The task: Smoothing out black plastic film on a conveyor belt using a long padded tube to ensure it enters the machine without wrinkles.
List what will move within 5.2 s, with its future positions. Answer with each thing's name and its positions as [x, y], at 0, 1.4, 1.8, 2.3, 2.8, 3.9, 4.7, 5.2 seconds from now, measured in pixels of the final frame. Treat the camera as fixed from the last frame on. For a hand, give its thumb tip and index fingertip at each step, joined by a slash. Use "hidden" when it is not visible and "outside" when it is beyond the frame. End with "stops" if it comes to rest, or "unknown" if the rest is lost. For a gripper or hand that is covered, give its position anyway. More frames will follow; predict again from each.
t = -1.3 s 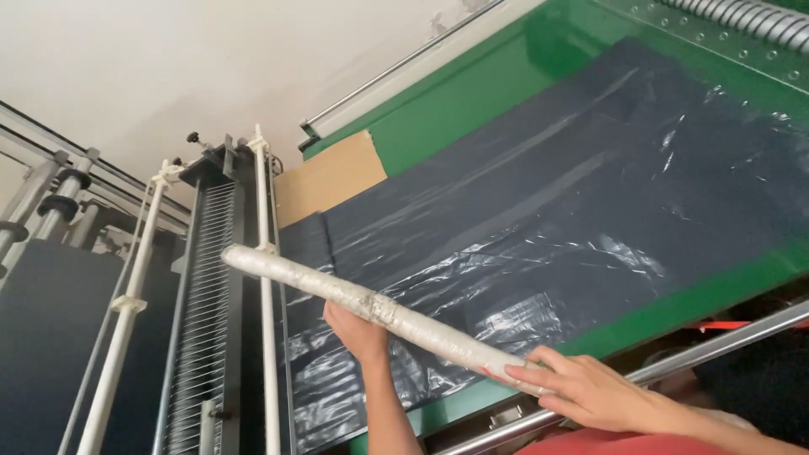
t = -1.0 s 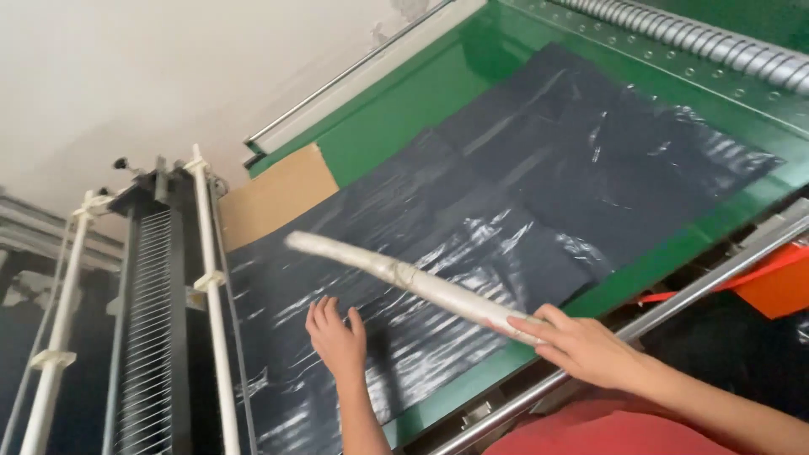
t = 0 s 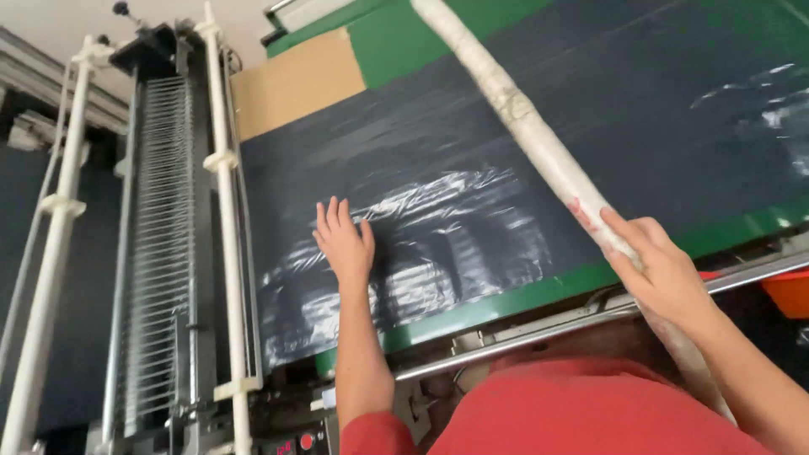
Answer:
long white padded tube: [562, 174] [753, 156] [572, 164] [437, 265] [785, 167] [428, 278] [778, 165] [484, 216]
black plastic film sheet: [506, 171] [512, 180] [510, 168] [510, 168] [506, 176] [529, 179] [517, 183] [517, 178]
left hand: [363, 225]/[346, 206] [417, 241]/[397, 218] [363, 220]/[341, 204] [328, 225]/[310, 214] [397, 237]/[379, 217] [319, 226]/[295, 210] [400, 236]/[385, 218] [337, 219]/[317, 203]
right hand: [616, 253]/[607, 211] [751, 217]/[764, 182] [633, 260]/[628, 216] [550, 317]/[521, 290] [775, 228]/[792, 193] [542, 336]/[508, 310] [767, 209]/[790, 168] [581, 297]/[562, 257]

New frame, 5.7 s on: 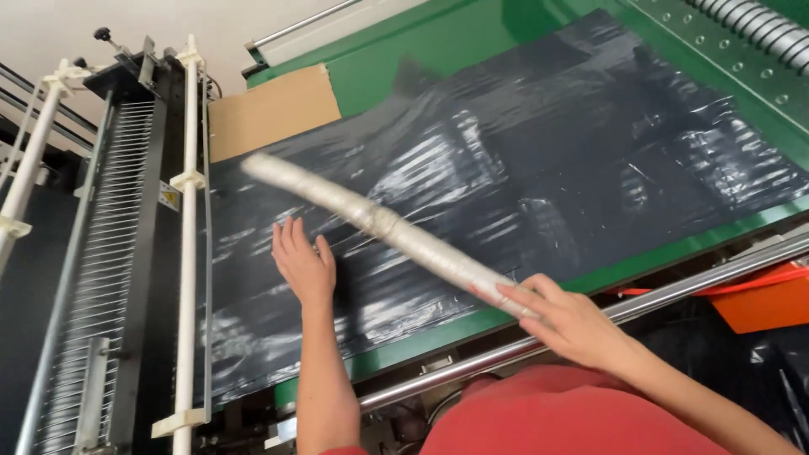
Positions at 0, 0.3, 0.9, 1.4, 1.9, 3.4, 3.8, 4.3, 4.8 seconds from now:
long white padded tube: [430, 253] [611, 185] [646, 153] [463, 208] [515, 238] [401, 277] [637, 195] [670, 179] [410, 249]
black plastic film sheet: [474, 196] [438, 208] [434, 212] [415, 218] [396, 222] [430, 218] [414, 217] [423, 208] [430, 210]
left hand: [316, 239]/[298, 222] [354, 253]/[334, 232] [369, 266]/[353, 247] [316, 244]/[293, 226] [337, 255]/[317, 235] [308, 254]/[282, 235] [354, 264]/[336, 245] [361, 266]/[346, 248] [292, 249]/[259, 236]
right hand: [526, 319]/[500, 286] [634, 251]/[634, 214] [662, 214]/[672, 176] [540, 293]/[524, 248] [558, 281]/[548, 247] [486, 336]/[459, 305] [649, 248]/[648, 216] [672, 225]/[682, 195] [509, 330]/[490, 296]

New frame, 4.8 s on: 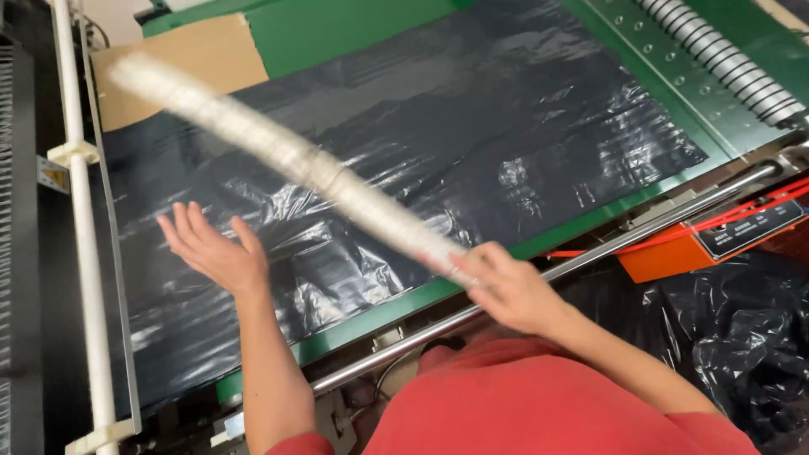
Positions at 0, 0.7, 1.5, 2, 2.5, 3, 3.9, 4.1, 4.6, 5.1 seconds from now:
long white padded tube: [373, 212] [601, 152] [448, 179] [416, 208] [594, 134] [537, 133] [373, 238] [376, 236] stops
black plastic film sheet: [392, 171] [386, 167] [401, 176] [401, 176] [377, 171] [381, 172] [408, 120] stops
left hand: [236, 218]/[194, 204] [300, 235]/[277, 216] [257, 238]/[234, 217] [255, 233]/[230, 214] [305, 243]/[285, 224] [286, 231]/[264, 210] [250, 226]/[233, 211] [269, 230]/[257, 217] [276, 235]/[273, 218] [273, 228]/[271, 225]
right hand: [474, 287]/[455, 256] [608, 203]/[611, 174] [518, 260]/[504, 225] [498, 267]/[478, 239] [603, 187]/[606, 159] [568, 209]/[570, 170] [473, 298]/[447, 275] [472, 297]/[448, 274] stops

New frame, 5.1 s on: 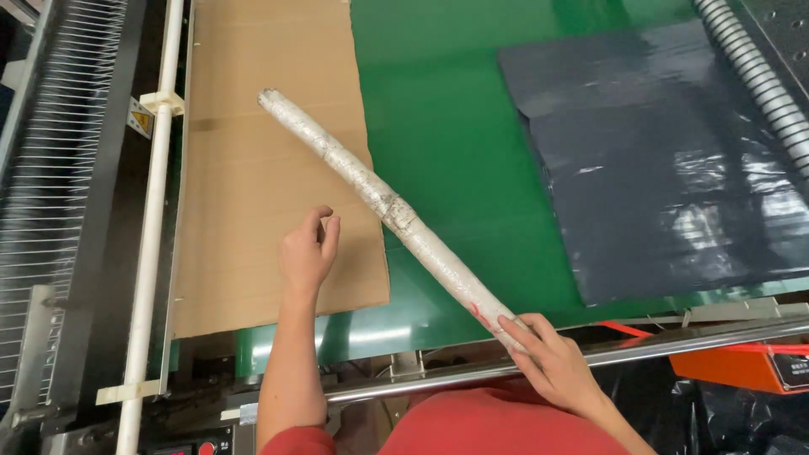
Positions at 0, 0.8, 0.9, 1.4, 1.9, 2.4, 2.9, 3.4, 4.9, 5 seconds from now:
long white padded tube: [436, 257] [410, 261] [482, 240] [722, 237] [687, 238] [424, 273] [364, 308] [467, 256] [385, 301] [424, 276]
black plastic film sheet: hidden [278, 213] [278, 213] [461, 205] [450, 209] [485, 214] stops
left hand: [331, 220]/[329, 216] [303, 210]/[301, 211] [319, 210]/[313, 212] [403, 269]/[394, 239] [397, 265]/[389, 236] [263, 214]/[240, 200] [231, 216]/[197, 203] [293, 213]/[274, 192] [241, 213]/[217, 202] [268, 211]/[247, 197]
right hand: [515, 350]/[502, 318] [492, 337]/[470, 310] [535, 325]/[520, 292] [719, 335]/[729, 298] [689, 319]/[694, 284] [518, 372]/[504, 335] [475, 395]/[445, 363] [532, 349]/[521, 308] [492, 378]/[470, 343] [514, 363]/[496, 323]

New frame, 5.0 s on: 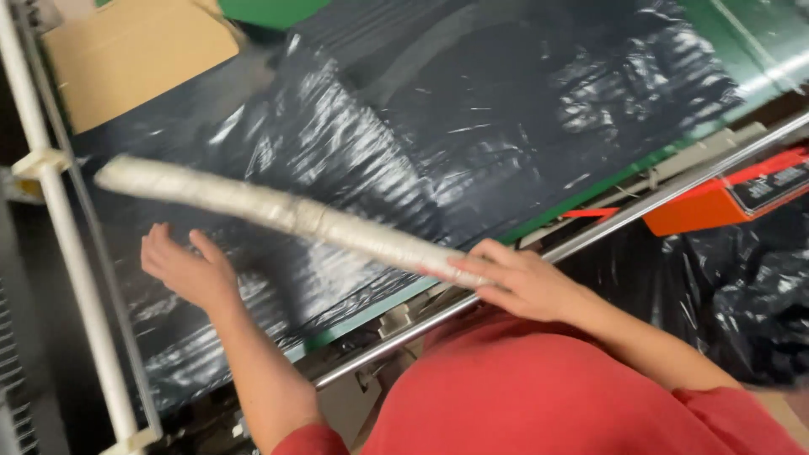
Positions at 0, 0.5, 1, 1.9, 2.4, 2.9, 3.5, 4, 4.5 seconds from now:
long white padded tube: [367, 240] [652, 109] [509, 143] [522, 146] [630, 91] [377, 242] [465, 180] [428, 177] [391, 173]
black plastic film sheet: [398, 152] [380, 170] [387, 166] [379, 156] [385, 155] [362, 186] [362, 186] [340, 174] [285, 226]
left hand: [187, 234]/[161, 228] [298, 226]/[275, 207] [250, 225]/[230, 208] [256, 226]/[228, 212] [307, 229]/[289, 208] [219, 229]/[189, 218] [244, 224]/[211, 210] [310, 225]/[285, 208] [224, 220]/[197, 204]
right hand: [480, 289]/[450, 259] [671, 160]/[676, 128] [564, 218]/[560, 173] [573, 222]/[563, 185] [639, 152]/[647, 119] [492, 287]/[464, 256] [530, 246]/[513, 211] unknown

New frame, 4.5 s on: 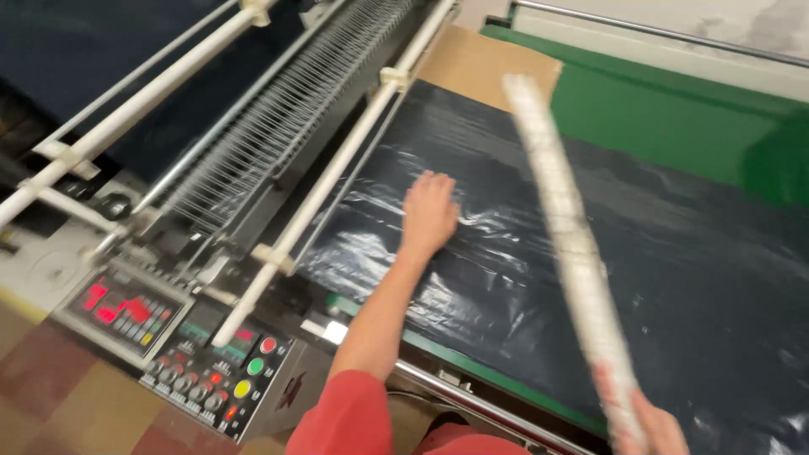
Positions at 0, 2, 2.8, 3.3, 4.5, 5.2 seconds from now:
long white padded tube: [585, 297] [536, 325] outside outside outside outside
black plastic film sheet: [556, 265] [684, 320] [582, 282] [576, 282] [565, 274] [564, 276]
right hand: [622, 429]/[624, 389] outside/[579, 414] outside outside outside outside

